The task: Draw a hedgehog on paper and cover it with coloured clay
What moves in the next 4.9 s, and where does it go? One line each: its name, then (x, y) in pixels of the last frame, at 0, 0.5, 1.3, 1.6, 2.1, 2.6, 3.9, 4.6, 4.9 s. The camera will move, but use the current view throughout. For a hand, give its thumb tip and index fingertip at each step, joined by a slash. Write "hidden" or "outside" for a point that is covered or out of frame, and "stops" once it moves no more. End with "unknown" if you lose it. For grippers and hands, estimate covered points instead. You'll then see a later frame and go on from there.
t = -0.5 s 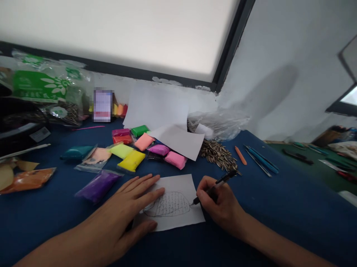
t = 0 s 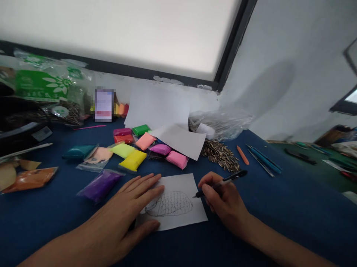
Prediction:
black pen: (220, 183) (215, 197) (192, 207) (197, 208) (198, 217) (194, 214) (175, 208) (176, 209) (178, 207)
left hand: (156, 220)/(167, 188) (145, 216)/(164, 182) (143, 222)/(161, 183) (147, 223)/(162, 182) (147, 222)/(161, 182) (147, 225)/(157, 179) (149, 222)/(159, 180) stops
right hand: (200, 185)/(200, 192) (189, 204)/(191, 207) (169, 211)/(171, 212) (175, 206)/(179, 218) (178, 213)/(181, 225) (173, 213)/(172, 217) (156, 210)/(154, 213) (157, 212)/(158, 218) (159, 209)/(160, 216)

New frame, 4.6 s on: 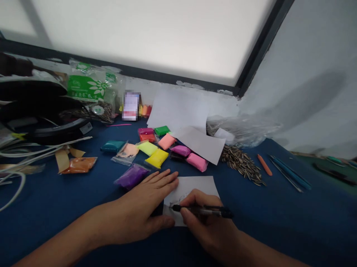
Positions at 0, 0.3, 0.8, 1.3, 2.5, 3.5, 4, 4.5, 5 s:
black pen: (201, 210) (203, 209) (203, 209) (202, 206) (218, 206) (230, 215) stops
right hand: (184, 210)/(184, 215) (185, 208)/(186, 214) (185, 207)/(188, 215) (183, 206)/(182, 210) (196, 203)/(194, 209) (206, 208)/(210, 220) (206, 209)/(211, 220) (206, 209)/(210, 219) (208, 211)/(212, 221)

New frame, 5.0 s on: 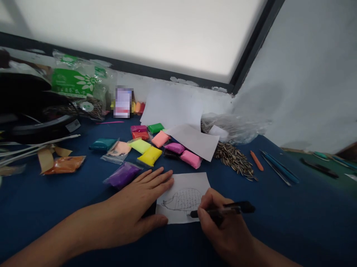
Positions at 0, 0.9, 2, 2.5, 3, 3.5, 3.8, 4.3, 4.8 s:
black pen: (221, 211) (220, 209) (220, 210) (220, 210) (220, 208) (228, 205) stops
right hand: (201, 207)/(204, 217) (199, 207)/(203, 217) (199, 209)/(203, 217) (198, 208)/(203, 217) (200, 206)/(204, 215) (205, 200)/(209, 211) (207, 202)/(210, 212) (208, 203)/(211, 213) (207, 206)/(212, 214)

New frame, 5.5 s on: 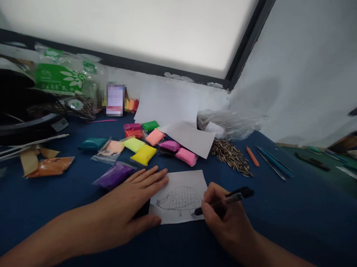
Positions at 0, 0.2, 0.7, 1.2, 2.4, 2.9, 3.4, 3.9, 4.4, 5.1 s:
black pen: (223, 202) (223, 201) (223, 201) (222, 200) (222, 198) (244, 183) (222, 186) hidden hidden (222, 168)
left hand: (159, 217)/(171, 177) (158, 217)/(171, 177) (159, 217)/(171, 178) (159, 217)/(171, 177) (159, 217)/(171, 177) (156, 217)/(170, 177) (152, 213)/(172, 178) (162, 218)/(175, 175) (160, 220)/(173, 176) (166, 218)/(177, 175)
right hand: (202, 203)/(207, 211) (202, 203)/(208, 210) (201, 202)/(207, 209) (201, 202)/(207, 210) (201, 199)/(207, 207) (218, 172)/(214, 172) (218, 175)/(204, 170) (214, 177)/(203, 167) (211, 179)/(203, 169) (215, 174)/(205, 167)

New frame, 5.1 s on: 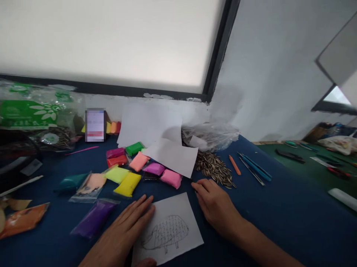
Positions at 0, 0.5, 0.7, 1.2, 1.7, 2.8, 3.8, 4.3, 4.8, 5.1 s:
bright yellow clay packet: (128, 184) (128, 184) (128, 184) (128, 184) (128, 184) (132, 181) (135, 189) (126, 188) stops
left hand: (152, 253)/(159, 206) (146, 243)/(156, 205) (134, 221)/(152, 205) (124, 202)/(132, 183) (123, 198)/(131, 187) (123, 200)/(135, 184) (133, 199)/(139, 197) (119, 195)/(129, 189) (113, 180)/(130, 167) (116, 180)/(129, 172)
right hand: (199, 192)/(190, 185) (197, 194)/(190, 187) (196, 197)/(189, 187) (204, 196)/(193, 188) (207, 192)/(193, 186) (187, 206)/(182, 214) (186, 209)/(176, 213) (177, 191)/(169, 189) (178, 175)/(166, 171) (179, 182)/(171, 182)

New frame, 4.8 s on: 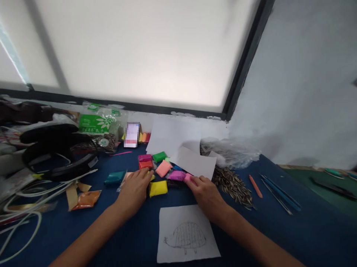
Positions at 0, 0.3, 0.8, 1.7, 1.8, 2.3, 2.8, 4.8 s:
pale lime-yellow clay packet: (148, 177) (147, 180) (175, 200) (177, 219) (175, 215) (175, 223) (174, 221) (189, 215)
left hand: (142, 182)/(155, 173) (144, 182)/(154, 177) (162, 205)/(177, 188) (183, 210)/(185, 206) (181, 209)/(185, 205) (184, 216)/(183, 216) (183, 214)/(184, 214) unknown
right hand: (195, 186)/(184, 181) (197, 192)/(189, 192) (191, 204)/(184, 200) (186, 218)/(191, 230) (187, 215)/(188, 226) (187, 220)/(188, 235) (184, 229)/(187, 231) (186, 240)/(197, 255)

